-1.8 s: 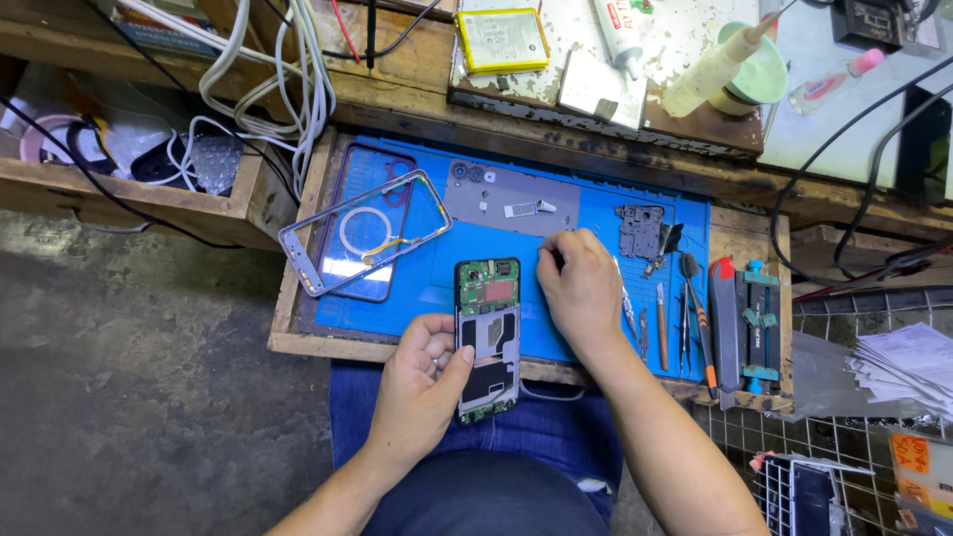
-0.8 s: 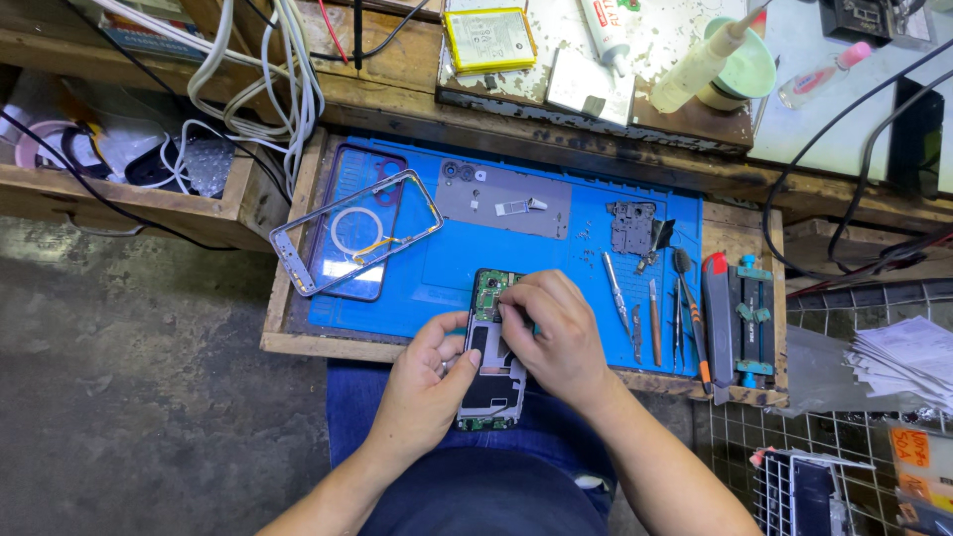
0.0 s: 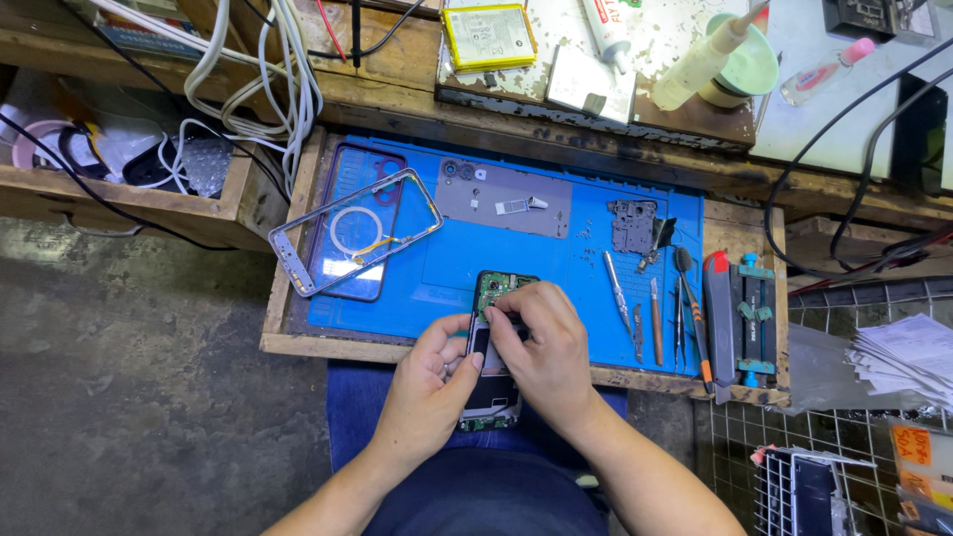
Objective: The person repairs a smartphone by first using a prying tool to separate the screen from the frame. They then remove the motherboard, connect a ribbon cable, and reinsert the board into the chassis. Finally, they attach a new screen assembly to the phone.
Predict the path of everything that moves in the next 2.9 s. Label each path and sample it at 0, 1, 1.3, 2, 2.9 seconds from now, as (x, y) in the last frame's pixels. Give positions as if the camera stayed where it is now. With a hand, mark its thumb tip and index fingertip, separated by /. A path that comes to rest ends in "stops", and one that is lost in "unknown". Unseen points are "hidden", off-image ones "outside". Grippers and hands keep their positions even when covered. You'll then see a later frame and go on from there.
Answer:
phone chassis: (491, 357) (506, 376) (509, 382) stops
green motherboard: (499, 290) (522, 322) (527, 325) stops
left hand: (480, 358)/(483, 322) (494, 354)/(495, 332) (508, 344)/(505, 339) (506, 344)/(502, 344) (511, 351)/(501, 348)
right hand: (491, 312)/(500, 309) (520, 331)/(525, 298) (524, 337)/(528, 306) (516, 331)/(524, 310) (517, 334)/(524, 317)

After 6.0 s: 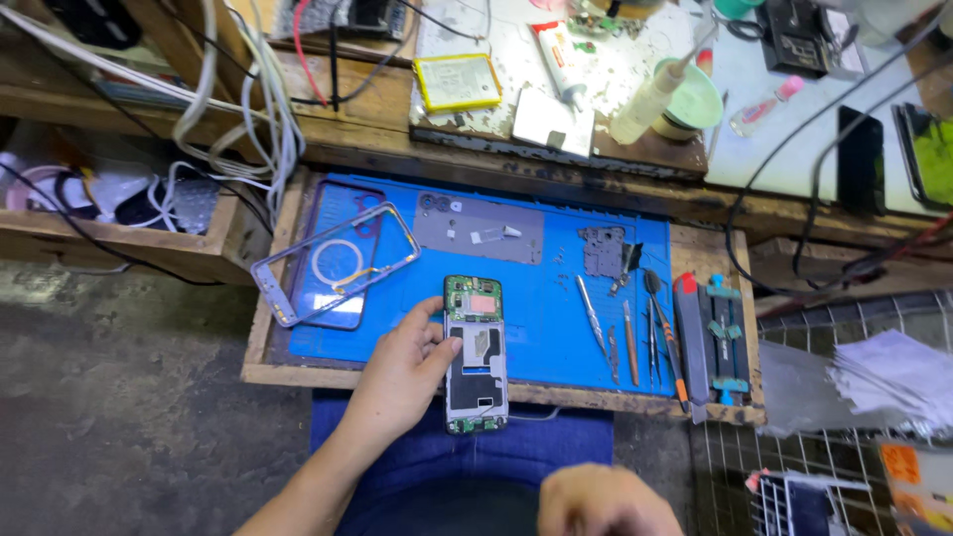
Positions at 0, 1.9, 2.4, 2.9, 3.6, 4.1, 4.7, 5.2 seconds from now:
replacement screen with orange ribbon cable: hidden hidden hidden (375, 13) (564, 312) (543, 333) (562, 345) (693, 301)
bubble wrap sleeve: hidden hidden hidden (386, 10) (581, 311) (545, 337) (539, 364) (412, 168)
right hand: outside (562, 359)/(567, 352) (563, 361)/(566, 356) (562, 365)/(565, 360) (591, 312)/(645, 244) (632, 305)/(625, 288) (661, 306)/(654, 301) (764, 308)/(757, 302)

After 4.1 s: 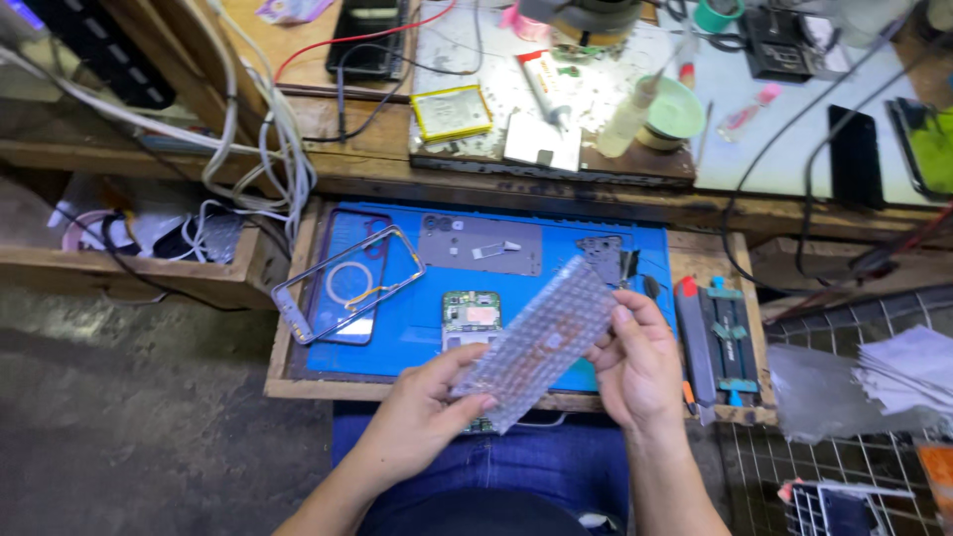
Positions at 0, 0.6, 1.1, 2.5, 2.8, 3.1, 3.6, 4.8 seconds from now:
phone chassis: (465, 342) (465, 342) (465, 342) (465, 342) (475, 363) (476, 362) (448, 311) (449, 329)
replacement screen with orange ribbon cable: (536, 342) (555, 353) (686, 305) (636, 346) (671, 345) (700, 350) (675, 359) (578, 366)
bubble wrap sleeve: (533, 344) (523, 369) (396, 195) (337, 59) stops
left hand: (490, 400)/(496, 353) (464, 418)/(481, 371) (340, 266)/(320, 236) (516, 383)/(478, 324) (509, 382)/(461, 313) (493, 377)/(462, 317) (448, 336)/(437, 262) (446, 387)/(439, 290)
right hand: (622, 311)/(614, 296) (652, 311)/(645, 307) (755, 308)/(747, 303) (599, 391)/(651, 305) (631, 384)/(700, 315) (656, 385)/(731, 324) (635, 394)/(702, 326) (556, 414)/(593, 324)

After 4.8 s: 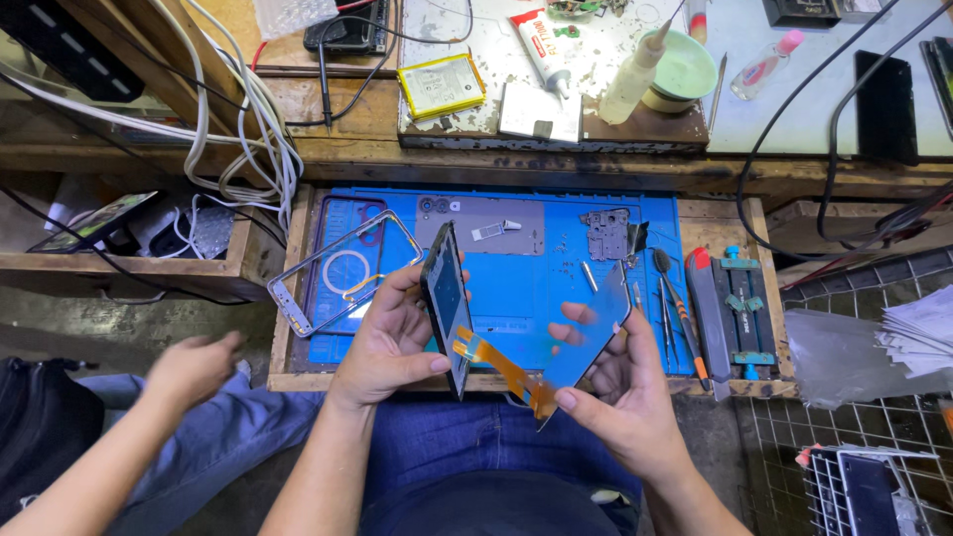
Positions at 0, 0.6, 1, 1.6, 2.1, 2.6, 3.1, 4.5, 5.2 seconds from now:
phone chassis: (447, 310) (457, 306) (499, 316) (519, 306) (528, 302) (519, 291) (522, 302) (507, 302) (491, 285)
green motherboard: hidden hidden (528, 258) (550, 250) (565, 245) (523, 235) (532, 250) (413, 292) (413, 292)
replacement screen with orange ribbon cable: (585, 342) (559, 310) (529, 298) (546, 291) (553, 290) (570, 294) (571, 312) (552, 331) (560, 307)
left hand: (446, 370)/(435, 269) (462, 351)/(452, 265) (496, 358)/(508, 284) (496, 335)/(479, 275) (497, 375)/(492, 331) (485, 363)/(484, 310) (485, 355)/(480, 308) (490, 368)/(477, 334) (480, 345)/(477, 337)
right hand: (562, 393)/(601, 297) (537, 353)/(581, 259) (516, 336)/(531, 252) (529, 320)/(550, 241) (533, 314)/(566, 239) (535, 336)/(578, 258) (526, 355)/(588, 273) (510, 373)/(576, 292) (519, 349)/(586, 271)

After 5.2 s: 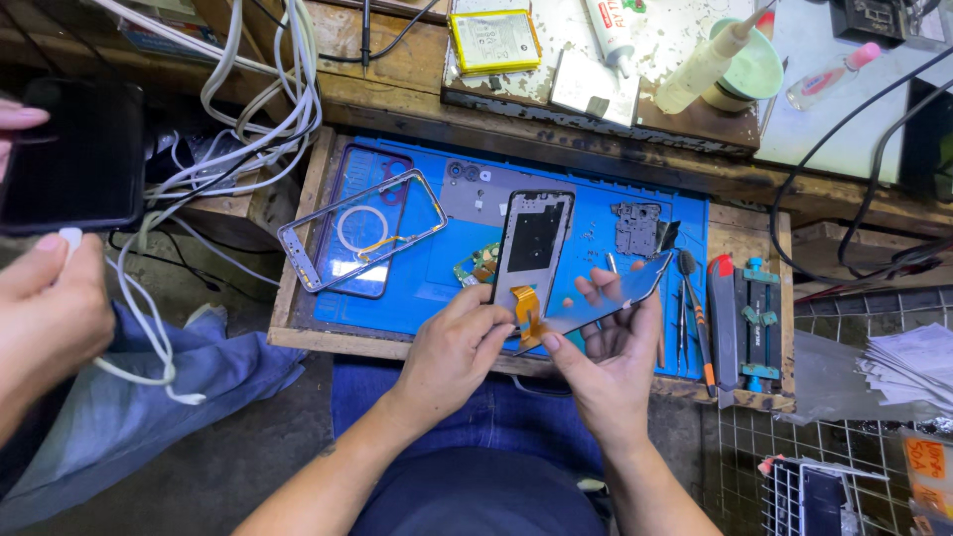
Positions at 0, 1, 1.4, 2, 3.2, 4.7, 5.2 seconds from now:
phone chassis: (529, 268) (519, 271) (514, 270) (523, 271) (545, 289) (528, 282) (530, 279)
replacement screen with orange ribbon cable: (599, 301) (593, 292) (587, 290) (586, 293) (574, 296) (529, 279) (531, 276)
left hand: (508, 329)/(506, 319) (510, 315)/(505, 311) (511, 317)/(509, 310) (519, 330)/(512, 318) (524, 340)/(524, 287) (499, 311)/(509, 274) (515, 338)/(511, 267)
right hand: (550, 338)/(630, 266) (543, 333)/(615, 261) (542, 336)/(614, 258) (540, 337)/(619, 259) (540, 337)/(610, 261) (554, 322)/(562, 266) (546, 337)/(556, 275)

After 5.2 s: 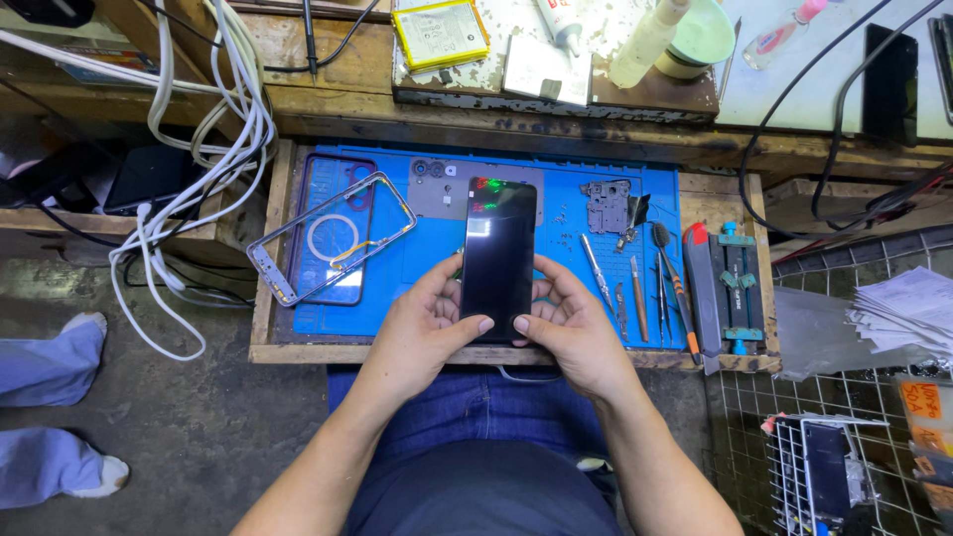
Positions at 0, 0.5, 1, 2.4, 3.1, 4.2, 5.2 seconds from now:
phone chassis: (497, 264) (479, 272) (433, 294) (429, 336) (454, 332) (477, 340) (502, 356)
green motherboard: (454, 258) (454, 258) (454, 258) (498, 275) (513, 279) (508, 285) (509, 306)
replacement screen with orange ribbon cable: (497, 261) (479, 269) (432, 289) hidden hidden hidden hidden
left hand: (488, 323)/(476, 254) (476, 311)/(456, 253) (473, 318)/(394, 243) (380, 341)/(470, 292) (405, 331)/(491, 309) (439, 328)/(504, 301) (491, 348)/(499, 307)
right hand: (519, 319)/(524, 257) (511, 319)/(508, 266) (467, 360)/(464, 301) (529, 311)/(522, 254) (514, 320)/(514, 269) (536, 285)/(527, 265) (543, 309)/(537, 292)

